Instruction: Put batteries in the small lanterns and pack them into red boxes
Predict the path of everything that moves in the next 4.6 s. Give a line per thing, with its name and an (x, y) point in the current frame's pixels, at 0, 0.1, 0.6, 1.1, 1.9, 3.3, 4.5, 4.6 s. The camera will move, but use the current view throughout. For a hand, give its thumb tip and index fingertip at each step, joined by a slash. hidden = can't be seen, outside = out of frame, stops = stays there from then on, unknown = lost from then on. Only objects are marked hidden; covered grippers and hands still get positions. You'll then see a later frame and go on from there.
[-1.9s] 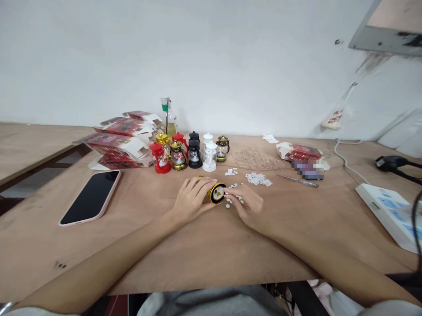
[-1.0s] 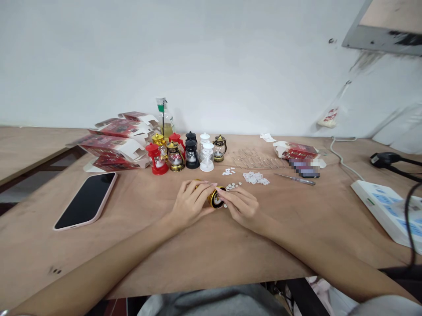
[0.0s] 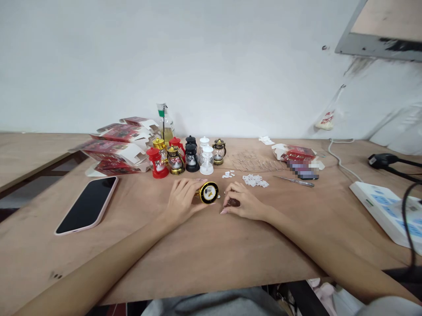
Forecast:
small gold lantern: (204, 192) (205, 192) (206, 195) (208, 195) (207, 196) (205, 193) (212, 204) (212, 204)
left hand: (211, 201)/(206, 182) (212, 202)/(207, 183) (214, 204)/(211, 187) (215, 205)/(213, 187) (214, 205)/(211, 188) (212, 201)/(206, 183) (220, 213)/(218, 193) (220, 212)/(218, 194)
right hand: (221, 214)/(225, 207) (221, 213)/(225, 206) (223, 214)/(224, 208) (223, 214)/(227, 205) (225, 208)/(226, 206) (220, 198)/(222, 193) (223, 201)/(223, 202) (221, 201)/(224, 202)

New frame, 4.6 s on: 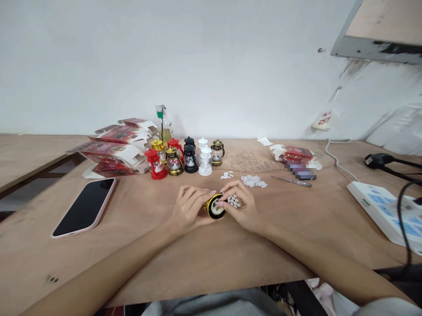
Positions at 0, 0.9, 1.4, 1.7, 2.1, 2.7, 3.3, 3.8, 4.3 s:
white battery cover: hidden hidden hidden (249, 176) (227, 189) (220, 206) stops
left hand: (218, 213)/(216, 195) (217, 208)/(210, 189) (215, 208)/(212, 197) (216, 210)/(214, 198) (216, 206)/(210, 188) (219, 211)/(214, 190) (219, 210)/(216, 195) stops
right hand: (220, 202)/(222, 202) (240, 177)/(241, 174) (242, 179)/(246, 178) (242, 174)/(245, 174) (228, 194)/(226, 187) (221, 213)/(224, 218) (221, 210)/(227, 219) (219, 210)/(224, 217) (216, 209)/(224, 186)

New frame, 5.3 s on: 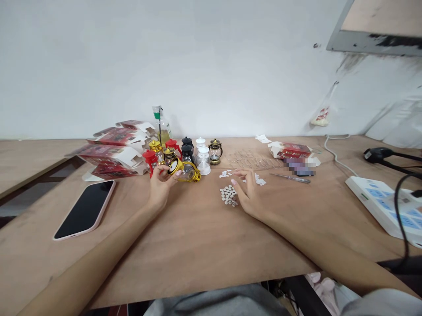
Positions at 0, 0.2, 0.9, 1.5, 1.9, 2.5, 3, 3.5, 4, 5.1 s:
small gold lantern: (185, 170) (187, 171) (190, 176) (191, 175) (191, 176) (194, 176) (195, 177) (189, 175) (196, 185) (199, 188)
white battery cover: (173, 165) (174, 166) (178, 170) (179, 170) (181, 171) (183, 173) (185, 173) (189, 175) (199, 185) (202, 188)
left hand: (181, 172)/(168, 169) (181, 173)/(168, 169) (185, 175)/(174, 171) (187, 176)/(176, 172) (190, 179)/(177, 173) (192, 180)/(179, 174) (194, 183)/(179, 175) (195, 187)/(176, 169) (200, 195)/(191, 175) (201, 197)/(198, 179)
right hand: (235, 181)/(235, 176) (235, 180)/(235, 175) (232, 173)/(231, 172) (229, 173)/(230, 173) (229, 172)/(231, 174) (229, 173)/(231, 174) (230, 173)/(231, 174) (230, 174)/(229, 173) (229, 172)/(231, 174) (231, 176)/(232, 174)

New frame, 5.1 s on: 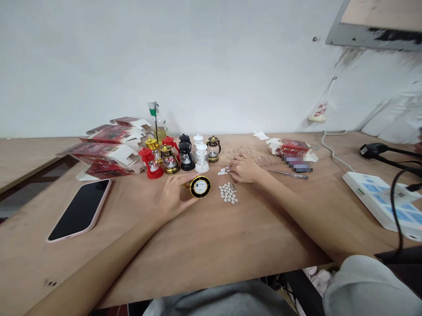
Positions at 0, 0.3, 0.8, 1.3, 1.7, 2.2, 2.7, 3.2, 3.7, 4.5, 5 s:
small gold lantern: (197, 186) (197, 186) (199, 188) (200, 188) (203, 192) (205, 194) (205, 195) (205, 198) (207, 201) (208, 205) (197, 190)
white battery cover: (200, 186) (201, 186) (202, 188) (203, 188) (208, 193) (211, 195) (213, 196) hidden hidden hidden (202, 196)
left hand: (200, 195)/(197, 177) (199, 195)/(197, 178) (200, 195)/(198, 179) (201, 196)/(200, 180) (206, 200)/(207, 181) (210, 201)/(211, 183) (210, 200)/(214, 186) (212, 204)/(213, 192) (212, 208)/(215, 197) (214, 211)/(217, 200) (204, 203)/(203, 186)
right hand: (230, 173)/(231, 172) (227, 171)/(231, 171) (230, 168)/(231, 170) (227, 164)/(228, 167) (223, 186)/(221, 183) (220, 195)/(216, 197) (222, 194)/(218, 197) (220, 197)/(218, 199) (219, 204)/(216, 194) (218, 207)/(217, 199) (247, 148)/(251, 145)

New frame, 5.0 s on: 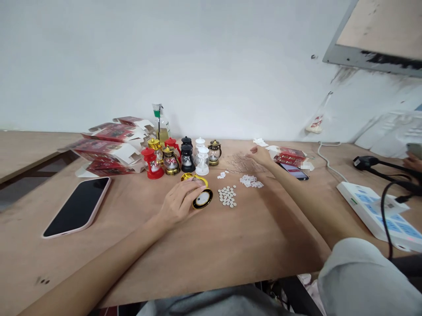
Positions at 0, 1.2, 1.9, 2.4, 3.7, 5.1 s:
small gold lantern: (198, 191) (203, 199) (206, 207) (204, 201) (199, 185) (204, 192)
white battery cover: (203, 198) (202, 209) (207, 215) (206, 206) hidden hidden
left hand: (205, 205)/(205, 188) (205, 212)/(203, 201) (208, 221)/(209, 207) (207, 215)/(206, 200) (191, 187)/(186, 181) (194, 189)/(201, 184)
right hand: (247, 154)/(251, 151) (244, 159)/(244, 153) (247, 155)/(245, 150) (245, 159)/(240, 153) (234, 183)/(237, 176) (228, 189)/(231, 187)

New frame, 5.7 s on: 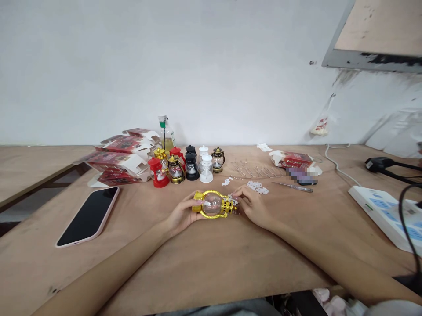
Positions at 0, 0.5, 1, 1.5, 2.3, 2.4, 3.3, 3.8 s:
small gold lantern: (213, 205) (212, 202) (211, 202) (214, 205) (210, 192) (211, 191) (200, 186) (200, 186)
left hand: (203, 203)/(205, 195) (201, 203)/(202, 193) (202, 202)/(203, 193) (203, 209)/(204, 196) (208, 203)/(200, 190) (210, 206)/(202, 191) (200, 206)/(196, 193) (126, 179)/(130, 152)
right hand: (236, 196)/(234, 202) (236, 196)/(234, 200) (236, 195)/(236, 201) (235, 199)/(234, 202) (245, 192)/(241, 192) (245, 200)/(240, 202) (221, 231)/(211, 229) (221, 231)/(212, 227)

